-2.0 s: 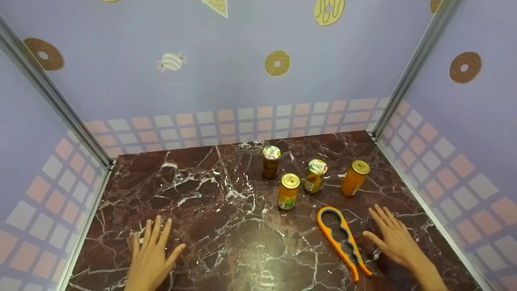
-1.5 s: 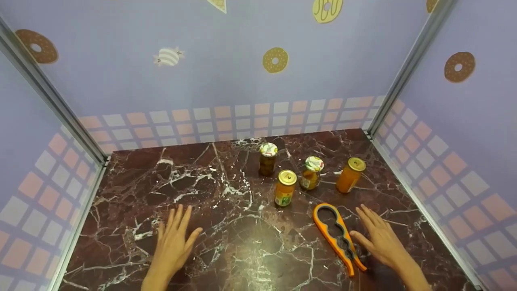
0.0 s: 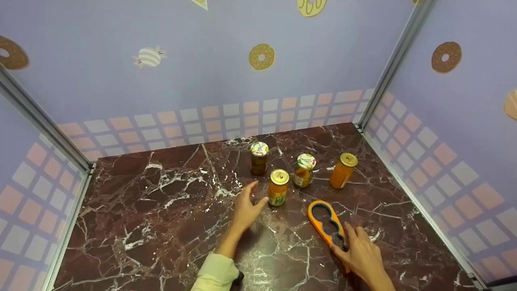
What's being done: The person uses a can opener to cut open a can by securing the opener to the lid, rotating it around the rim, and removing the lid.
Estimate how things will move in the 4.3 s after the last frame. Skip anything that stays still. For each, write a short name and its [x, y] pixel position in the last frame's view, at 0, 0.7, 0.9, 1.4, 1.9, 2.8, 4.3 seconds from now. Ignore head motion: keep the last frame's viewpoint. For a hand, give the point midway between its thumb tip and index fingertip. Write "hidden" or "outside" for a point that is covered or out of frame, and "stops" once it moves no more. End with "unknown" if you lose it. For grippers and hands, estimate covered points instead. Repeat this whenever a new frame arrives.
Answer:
orange and gray jar opener: [332, 230] [332, 231] [332, 231] [333, 230] [333, 228] [322, 221] [281, 210]
jar of orange fruit with green label: [278, 190] [278, 189] [278, 189] [278, 189] [277, 192] [270, 205] [266, 223]
gold jar lid with white underside: [279, 176] [279, 177] [280, 177] [280, 177] [278, 180] [271, 193] [269, 210]
left hand: [259, 186] [279, 178] [279, 178] [279, 178] [278, 182] [272, 195] [269, 212]
right hand: [334, 231] [334, 238] [335, 239] [335, 242] [341, 238] [325, 230] [286, 216]

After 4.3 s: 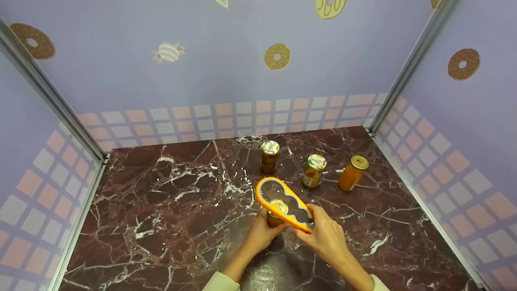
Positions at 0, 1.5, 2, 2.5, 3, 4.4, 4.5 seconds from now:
orange and gray jar opener: [291, 208] [279, 211] stops

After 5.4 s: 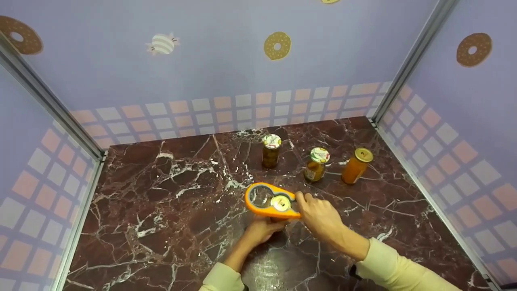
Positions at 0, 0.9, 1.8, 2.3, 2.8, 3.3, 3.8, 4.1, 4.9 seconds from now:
orange and gray jar opener: [280, 204] [281, 204] [284, 200] [290, 202] [293, 205] stops
jar of orange fruit with green label: [277, 219] [278, 220] [278, 218] [274, 214] [260, 207] [248, 200] [236, 194] [229, 190] [210, 179]
gold jar lid with white underside: [280, 203] [281, 203] [284, 199] [290, 201] [293, 205] stops
left hand: [283, 210] [285, 213] [281, 210] [279, 204] [264, 195] [248, 189] [238, 183] [230, 179] [211, 168]
right hand: [296, 201] [293, 199] [300, 193] [306, 198] [309, 201] stops

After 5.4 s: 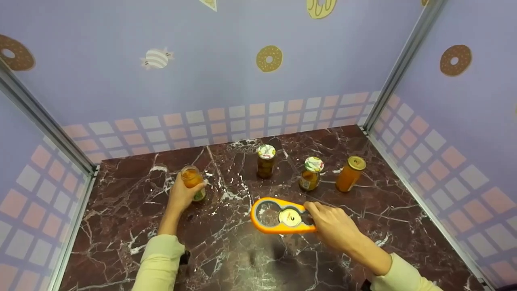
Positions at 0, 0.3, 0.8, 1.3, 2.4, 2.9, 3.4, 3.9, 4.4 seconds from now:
orange and gray jar opener: [290, 217] [290, 217] [291, 218] [291, 218] [291, 217] [286, 221] [280, 226] [278, 230] [278, 233]
jar of orange fruit with green label: [194, 184] [190, 181] [185, 179] stops
gold jar lid with white underside: [290, 217] [290, 217] [291, 218] [291, 218] [291, 217] [286, 221] [280, 226] [278, 231] [278, 233]
left hand: [194, 174] [190, 172] [185, 171] [182, 169] [191, 194] [250, 215] [264, 222] [266, 226] [268, 230]
right hand: [306, 211] [305, 210] [308, 213] [309, 213] [308, 211] [302, 217] [298, 220] [295, 222] [290, 222]

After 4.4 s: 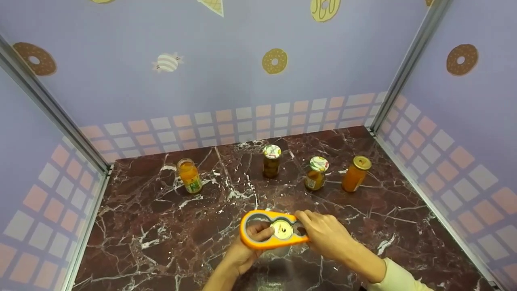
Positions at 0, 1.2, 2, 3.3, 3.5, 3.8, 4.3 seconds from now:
gold jar lid with white underside: [282, 230] [272, 232] [237, 223] [189, 201] [192, 202] stops
left hand: [272, 226] [263, 226] [230, 220] [188, 199] [191, 200] [193, 201] [196, 204]
right hand: [294, 219] [296, 219] [298, 222] [305, 224] stops

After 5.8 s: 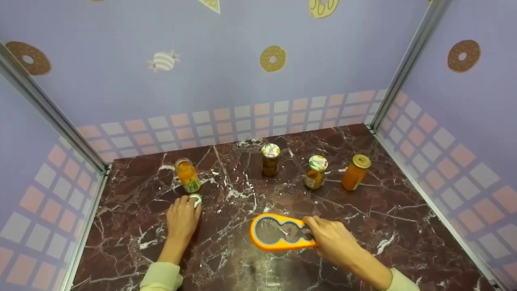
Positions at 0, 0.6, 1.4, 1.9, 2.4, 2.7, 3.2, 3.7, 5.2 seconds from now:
orange and gray jar opener: [290, 233] [295, 233] [301, 234] [309, 232] [311, 231] [311, 230] [313, 230] [312, 230] [306, 220]
jar of dark fruit with patterned white lid: [270, 160] [270, 160] [270, 160] [270, 160] [271, 160] [270, 159] [271, 162] [268, 172] [263, 233]
left hand: [196, 198] [226, 186] [254, 168] [261, 161] [266, 157] [267, 154] [267, 156] [266, 166] [263, 224]
right hand: [304, 226] [310, 225] [319, 229] [326, 228] [327, 228] [327, 226] [328, 226] [328, 226] [318, 222]

